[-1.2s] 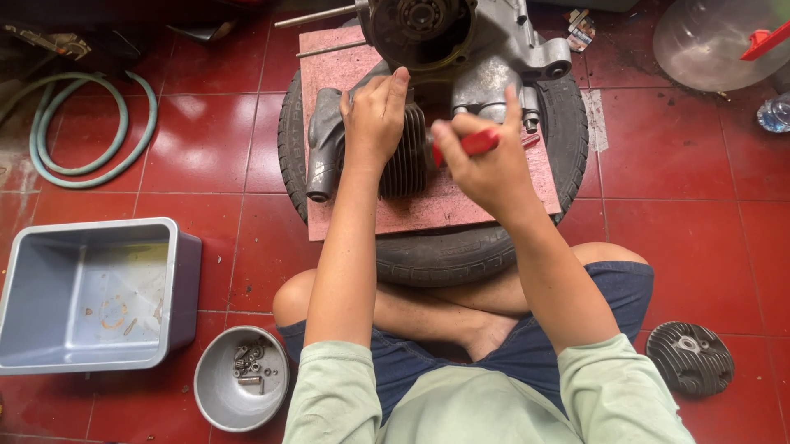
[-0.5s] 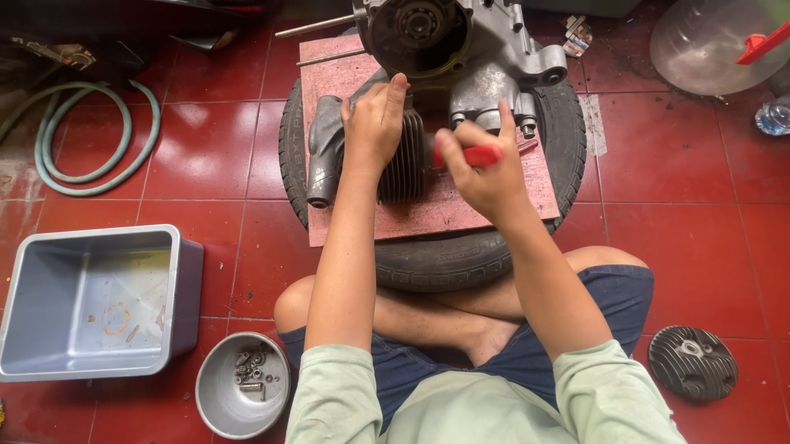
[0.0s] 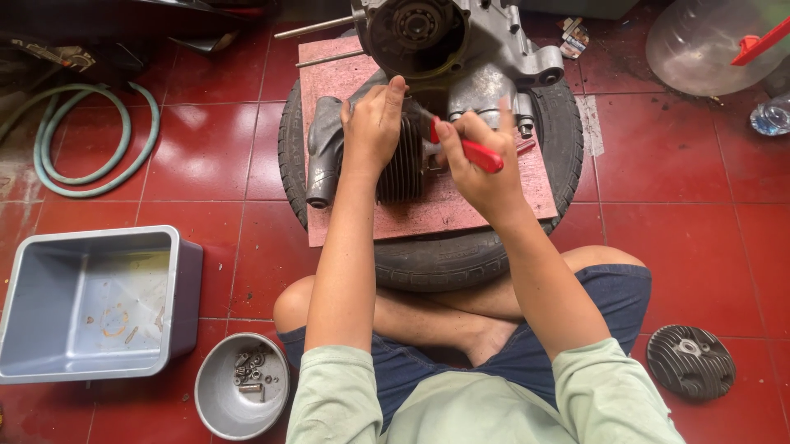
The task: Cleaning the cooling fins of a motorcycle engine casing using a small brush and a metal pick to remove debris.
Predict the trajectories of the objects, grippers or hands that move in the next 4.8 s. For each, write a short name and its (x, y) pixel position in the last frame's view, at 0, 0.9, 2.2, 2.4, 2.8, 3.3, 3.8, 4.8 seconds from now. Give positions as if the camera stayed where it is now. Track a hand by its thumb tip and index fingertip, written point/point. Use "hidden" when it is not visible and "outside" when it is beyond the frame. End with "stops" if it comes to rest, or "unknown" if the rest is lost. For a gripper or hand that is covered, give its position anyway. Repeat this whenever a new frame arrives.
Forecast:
small red-handled brush: (452, 138) (454, 186) (450, 174) (451, 202) (449, 181) (444, 209) (440, 195) (423, 115)
left hand: (396, 82)/(408, 95) (403, 90)/(402, 89) (395, 93)/(389, 83) (395, 87)/(381, 77) (375, 89)/(379, 83) (380, 95)/(380, 90) (381, 96)/(381, 92) (369, 93)/(375, 89)
right hand: (439, 125)/(447, 147) (441, 169)/(437, 172) (440, 175)/(438, 179) (444, 186)/(436, 182) (437, 180)/(437, 180) (439, 199)/(432, 204) (433, 201)/(431, 200) (405, 93)/(425, 125)

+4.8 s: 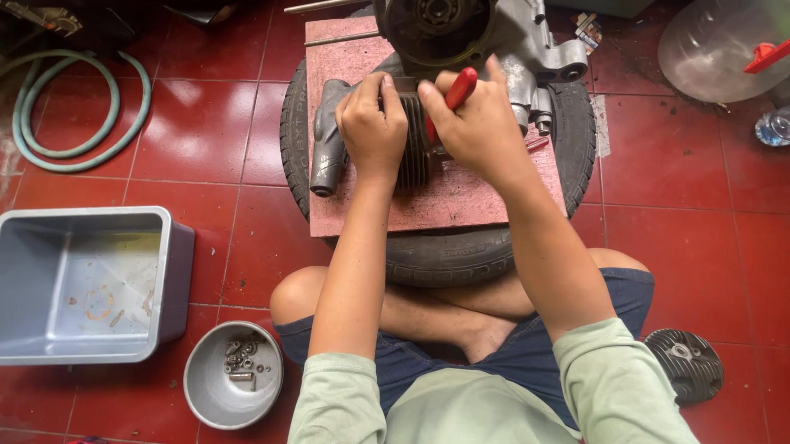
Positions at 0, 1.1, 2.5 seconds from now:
small red-handled brush: (444, 111) (459, 130) (470, 153)
right hand: (427, 86)/(445, 122) (443, 105)/(452, 136) (457, 126)/(471, 165)

